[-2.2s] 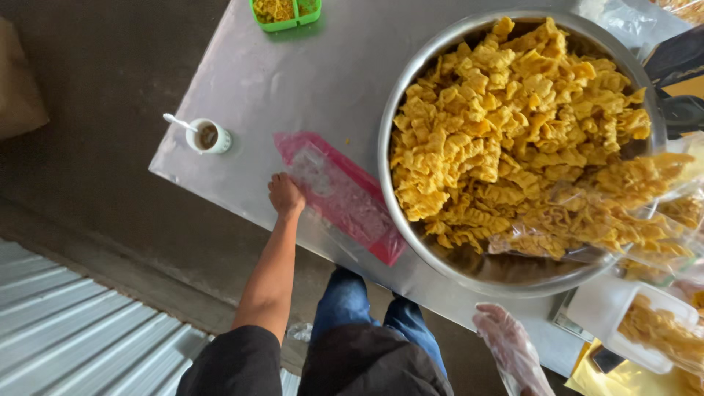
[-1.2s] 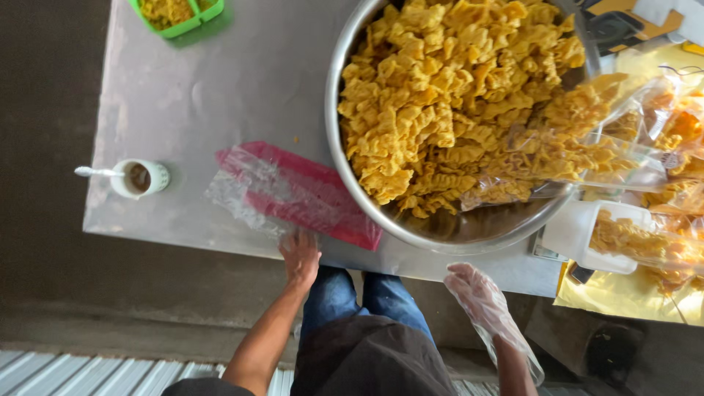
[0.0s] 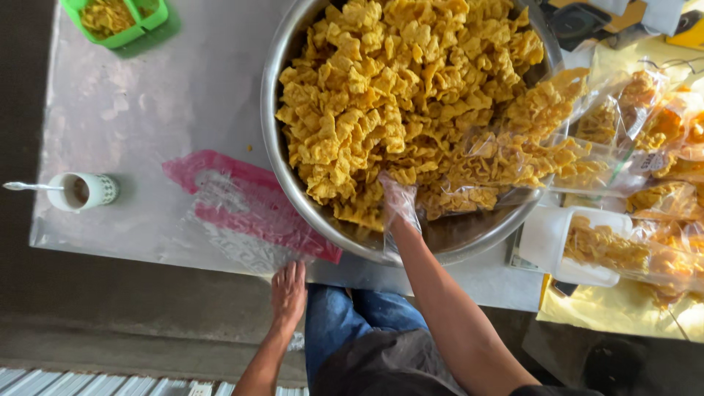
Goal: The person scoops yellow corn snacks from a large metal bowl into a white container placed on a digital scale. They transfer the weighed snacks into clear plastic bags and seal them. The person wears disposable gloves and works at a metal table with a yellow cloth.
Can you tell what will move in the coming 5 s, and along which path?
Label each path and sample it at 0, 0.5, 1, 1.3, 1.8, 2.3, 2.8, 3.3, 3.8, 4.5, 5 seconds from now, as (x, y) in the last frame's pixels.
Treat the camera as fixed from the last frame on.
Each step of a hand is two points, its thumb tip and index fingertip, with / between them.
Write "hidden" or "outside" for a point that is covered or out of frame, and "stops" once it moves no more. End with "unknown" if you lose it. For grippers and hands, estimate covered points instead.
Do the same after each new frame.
clear plastic snack bag: (244, 236) (237, 241) (241, 227) (251, 223) (254, 225) (247, 225) (249, 209) (307, 180) (387, 210) (399, 202) (369, 186)
handful of yellow corn snacks: (374, 206) (384, 205) (395, 217) (402, 215) (397, 212) (399, 212) (403, 211) (425, 191) (512, 173) (404, 188) hidden
left hand: (300, 282)/(300, 262) (286, 266)/(283, 266) (274, 216)/(270, 218) (251, 208)/(260, 217) (234, 193)/(235, 202) (206, 191)/(208, 201) (233, 183)/(234, 166) (321, 182)/(335, 148) (413, 201)/(435, 156) (385, 203)/(397, 154) (338, 211)/(353, 160)
right hand: (384, 178)/(383, 175) (397, 185)/(391, 185) (404, 200)/(403, 197) (405, 201)/(405, 197) (402, 199)/(401, 196) (401, 199)/(401, 195) (414, 196)/(411, 191) (457, 176)/(444, 164) (456, 196)/(507, 142) (439, 188)/(439, 174) (417, 188)/(397, 191)

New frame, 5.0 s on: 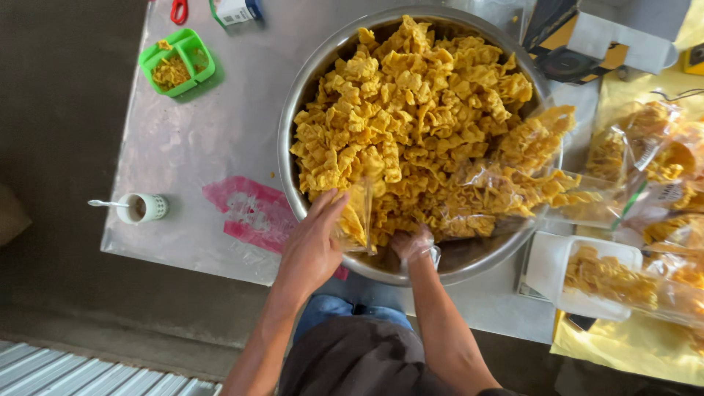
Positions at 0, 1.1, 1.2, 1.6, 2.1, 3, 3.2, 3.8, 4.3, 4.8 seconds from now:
clear plastic snack bag: (354, 215) (370, 225) (377, 220) (390, 229) (375, 207) (359, 210) (359, 213) (368, 213) (370, 207) (357, 227)
handful of yellow corn snacks: hidden (427, 175) (450, 173) (419, 209) hidden hidden hidden hidden hidden hidden
handful of yellow corn snacks: hidden hidden hidden hidden hidden hidden hidden (431, 168) (370, 200) hidden
left hand: (326, 236)/(340, 192) (365, 243)/(362, 195) (373, 242)/(367, 195) (391, 242)/(377, 191) (368, 237)/(351, 185) (347, 254)/(349, 198) (347, 255)/(350, 199) (372, 237)/(354, 189) (374, 232)/(344, 186) (341, 251)/(338, 204)
right hand: (422, 215)/(404, 218) (479, 175)/(441, 151) (508, 179)/(470, 145) (451, 214)/(454, 168) (399, 216)/(409, 175) (404, 215)/(396, 191) (407, 180)/(390, 172) (459, 180)/(451, 137) (368, 240)/(382, 173) (374, 149)/(383, 132)

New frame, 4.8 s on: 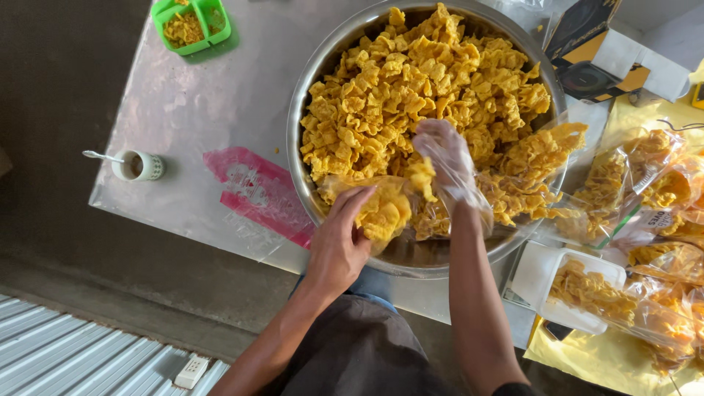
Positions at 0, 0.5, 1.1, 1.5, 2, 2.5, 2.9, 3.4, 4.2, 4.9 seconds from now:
clear plastic snack bag: (381, 211) (365, 207) (389, 219) (414, 224) (394, 216) (373, 217) (384, 225) (400, 222) (370, 219) (382, 222)
left hand: (361, 233)/(366, 186) (342, 225)/(353, 189) (381, 246)/(379, 199) (403, 254)/(405, 206) (374, 248)/(378, 205) (355, 247)/(368, 207) (365, 246)/(369, 203) (398, 256)/(398, 205) (344, 250)/(360, 216) (373, 246)/(390, 221)
right hand: (406, 137)/(416, 122) (365, 183)/(366, 146) (440, 225)/(441, 189) (438, 257)/(440, 218) (449, 208)/(448, 201) (388, 219)/(398, 202) (422, 207)/(427, 204) (455, 238)/(465, 226) (399, 236)/(404, 228) (451, 310)/(447, 310)

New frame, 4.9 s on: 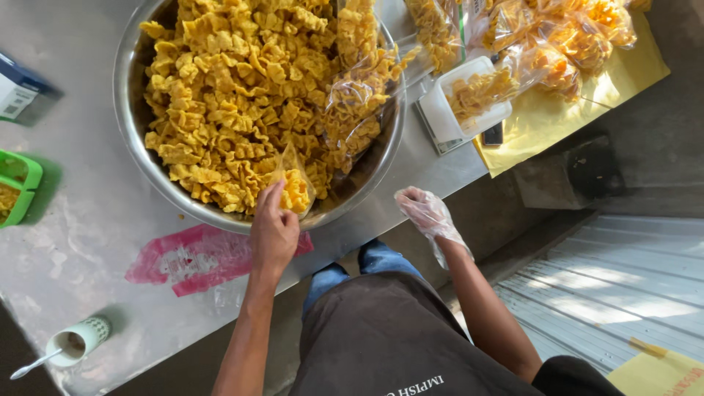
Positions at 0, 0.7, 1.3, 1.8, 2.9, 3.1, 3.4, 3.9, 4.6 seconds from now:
clear plastic snack bag: (293, 187) (277, 198) (390, 133) (529, 73) (499, 99) (487, 89) stops
clear plastic snack bag: (484, 92) (484, 92) (500, 73) (634, 33) outside outside stops
left hand: (286, 209)/(280, 179) (274, 225)/(261, 193) (436, 120)/(441, 63) (583, 39)/outside (541, 69)/(531, 44) (496, 115)/(479, 99) (479, 128)/(465, 116) (451, 162)/(435, 153) (414, 104)/(401, 80)
right hand: (398, 198)/(400, 201) (546, 101)/(552, 98) (542, 69)/(544, 71) outside outside outside outside (603, 37)/(597, 35) (561, 105)/(556, 106)

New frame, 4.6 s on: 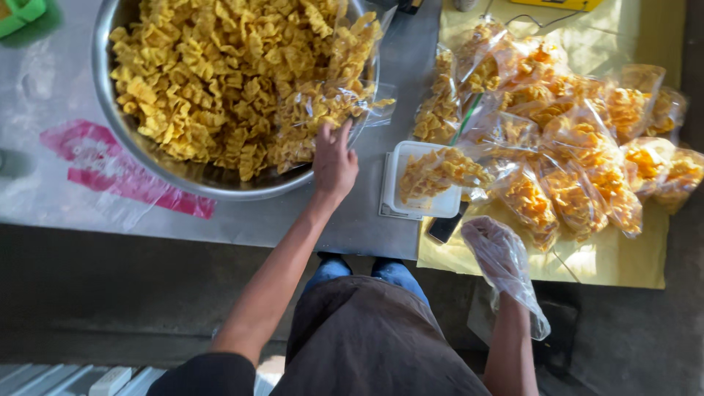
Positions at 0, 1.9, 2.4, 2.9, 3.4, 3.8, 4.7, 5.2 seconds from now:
clear plastic snack bag: (333, 107) (481, 174) (466, 181) (434, 171) (425, 163) stops
white square plastic container: (425, 180) (425, 180) (425, 180) (425, 180) (395, 159) (390, 154) (404, 165) (412, 175)
left hand: (351, 151)/(346, 123) (469, 186)/(478, 174) (461, 185)/(463, 177) (437, 193)/(442, 178) (383, 173)/(361, 146) (361, 172)/(332, 159) (376, 181)/(348, 161) (352, 250)/(341, 244)
right hand: (465, 228)/(469, 227) (490, 151)/(490, 137) (433, 226)/(429, 225) (434, 222)/(426, 213) (486, 219)/(480, 218) (486, 232)/(482, 231) (498, 250)/(492, 249) (483, 245)/(477, 244)

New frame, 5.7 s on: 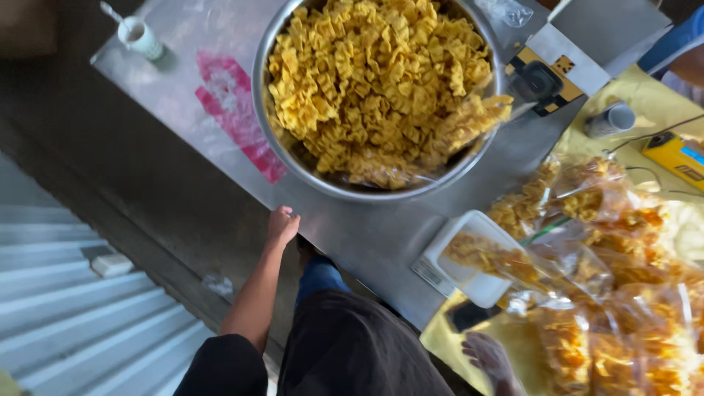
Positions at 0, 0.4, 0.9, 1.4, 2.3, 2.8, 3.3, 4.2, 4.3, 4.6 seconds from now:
clear plastic snack bag: (495, 260) (495, 260) (495, 260) (495, 260) (558, 179) (511, 161) (518, 169) (501, 149) stops
long yellow corn snack strip: hidden hidden hidden hidden hidden hidden hidden (569, 214) (542, 213) (400, 148)
left hand: (299, 212)/(291, 207) (256, 151)/(238, 127) (254, 150)/(246, 131) (369, 229)/(369, 229) (577, 152)/(566, 154) (519, 165)/(519, 161) (499, 173)/(509, 134) (420, 197)/(424, 191) (395, 202)/(397, 201) (295, 204)/(296, 204)
right hand: (467, 325)/(462, 323) (399, 333)/(397, 333) (346, 332)/(343, 334) (368, 313)/(367, 312) (392, 348)/(389, 349) (431, 351)/(424, 347) (567, 210)/(566, 202) (587, 245)/(585, 248) (560, 247)/(553, 249) (424, 167)/(419, 175)

